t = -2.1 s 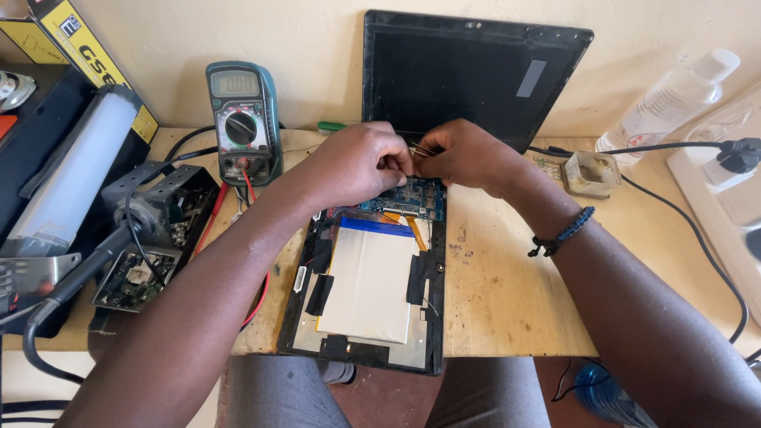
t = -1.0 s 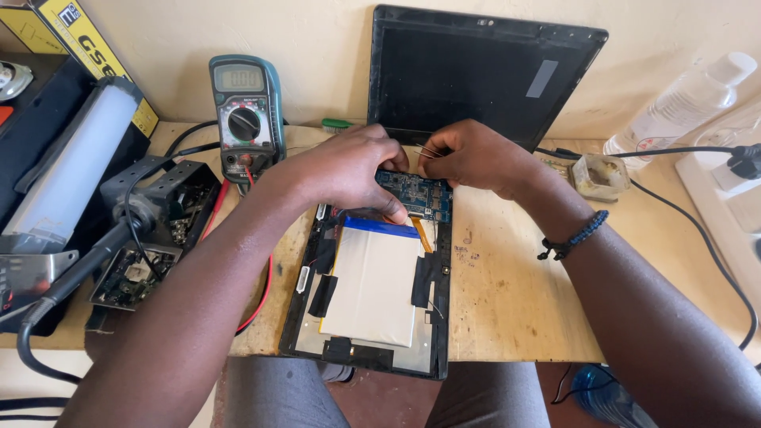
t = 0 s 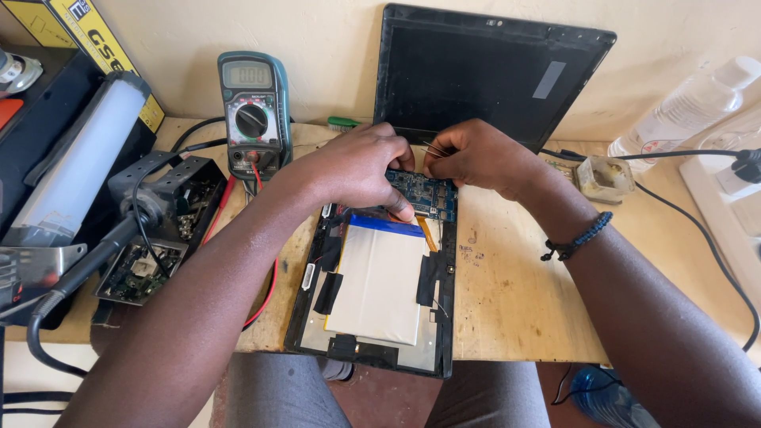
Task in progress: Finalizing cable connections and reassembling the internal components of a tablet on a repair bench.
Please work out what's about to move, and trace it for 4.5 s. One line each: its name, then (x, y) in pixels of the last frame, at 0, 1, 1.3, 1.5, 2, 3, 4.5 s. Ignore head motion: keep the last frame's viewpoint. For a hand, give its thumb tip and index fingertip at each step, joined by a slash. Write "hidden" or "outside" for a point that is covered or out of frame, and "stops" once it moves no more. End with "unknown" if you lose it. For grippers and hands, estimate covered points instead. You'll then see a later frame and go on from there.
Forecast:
metal tweezers: (438, 152) (442, 158) (442, 160) (441, 158) (437, 154) (474, 151) (479, 137)
left hand: (418, 220)/(404, 172) (418, 219)/(405, 173) (418, 218)/(406, 172) (417, 218)/(406, 171) (416, 217)/(405, 171) (419, 218)/(408, 170) (385, 126)/(386, 123)
right hand: (422, 174)/(430, 175) (442, 180)/(429, 174) (441, 182)/(427, 175) (432, 184)/(426, 176) (423, 179)/(425, 172) (476, 176)/(465, 172) (475, 162)/(471, 160)

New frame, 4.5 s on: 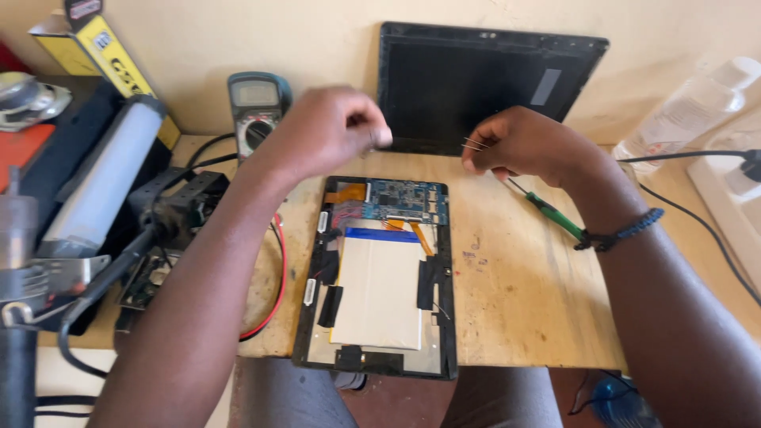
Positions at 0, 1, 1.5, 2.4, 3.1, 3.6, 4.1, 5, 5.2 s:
metal tweezers: (478, 145) (459, 146) (448, 142) (460, 146) (455, 161) stops
left hand: (385, 137)/(386, 134) (386, 159)/(396, 160) (429, 154)/(432, 145) (429, 168)/(437, 156) (425, 187)/(432, 178) stops
right hand: (474, 169)/(471, 167) (452, 165)/(445, 157) (435, 164)/(432, 155) (452, 177)/(452, 163) (452, 185)/(444, 181) (454, 188)/(444, 184) (454, 188)/(444, 183) (451, 187)/(451, 183) (452, 189)/(450, 187)

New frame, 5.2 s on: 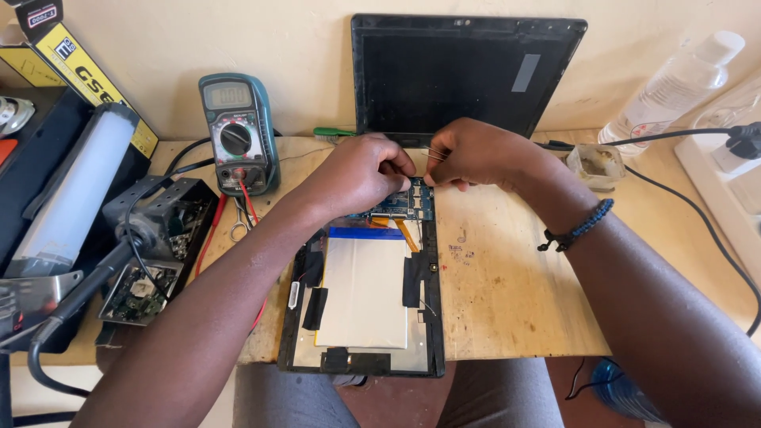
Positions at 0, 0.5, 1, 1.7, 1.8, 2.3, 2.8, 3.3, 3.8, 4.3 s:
metal tweezers: (438, 155) (451, 145) (451, 178) (443, 182) (442, 182) (443, 183) (433, 162) (427, 166) (424, 167) (430, 164)
right hand: (435, 183)/(433, 181) (455, 158)/(446, 164) (458, 175)/(445, 184) (445, 179)/(437, 184) (446, 178)/(437, 184) (448, 180)/(437, 183) (427, 173)/(417, 172) (428, 180)/(422, 177) (429, 185)/(419, 179) (430, 185)/(425, 174)

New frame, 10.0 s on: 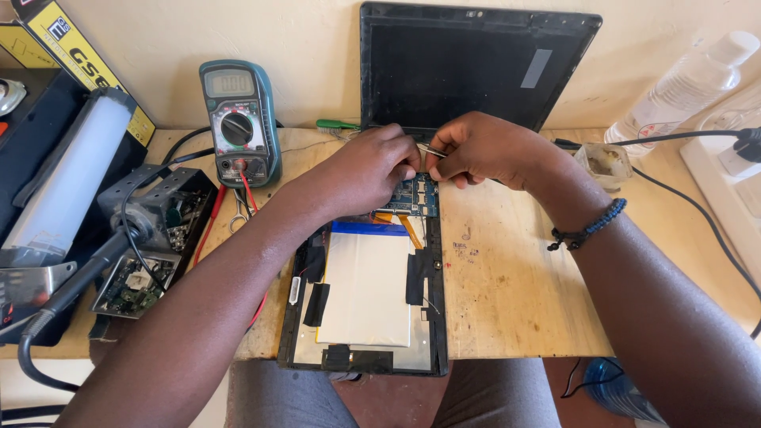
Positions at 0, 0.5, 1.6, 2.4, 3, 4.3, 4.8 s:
metal tweezers: (435, 151) (439, 152) (452, 112) (446, 127) (445, 128) (456, 125) (466, 116)
left hand: (414, 167)/(412, 170) (414, 167)/(413, 170) (414, 166)/(413, 168) (414, 168)/(413, 169) (414, 167)/(413, 169) (410, 174)/(423, 179) (408, 175)/(425, 180)
right hand: (436, 179)/(426, 170) (438, 175)/(430, 166) (431, 151)/(423, 137) (435, 167)/(421, 151) (433, 167)/(421, 153) (434, 167)/(425, 151) (444, 155)/(437, 137)

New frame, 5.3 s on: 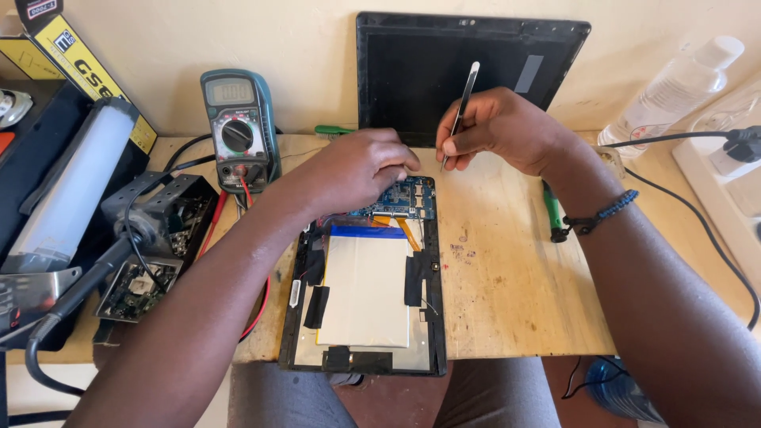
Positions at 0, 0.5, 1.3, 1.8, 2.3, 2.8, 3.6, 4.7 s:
opened tablet with exposed battery and circuit board: (365, 273) (365, 273) (365, 273) (365, 273) (365, 273) (365, 273) (366, 272) (409, 256)
metal tweezers: (459, 115) (460, 117) (505, 72) (472, 82) (444, 107) (433, 130) (427, 167) (429, 151)
left hand: (405, 169)/(414, 171) (374, 148)/(387, 153) (357, 93)/(366, 104) (358, 94)/(367, 103) (375, 137)/(382, 136) (387, 184)/(389, 173) (359, 157)/(368, 166) (357, 163)/(358, 168)
right hand: (440, 155)/(435, 141) (445, 156)/(438, 146) (501, 86)/(488, 82) (459, 104)/(453, 97) (429, 130)/(432, 125) (423, 141)/(417, 144) (408, 213)/(408, 172) (425, 173)/(419, 170)

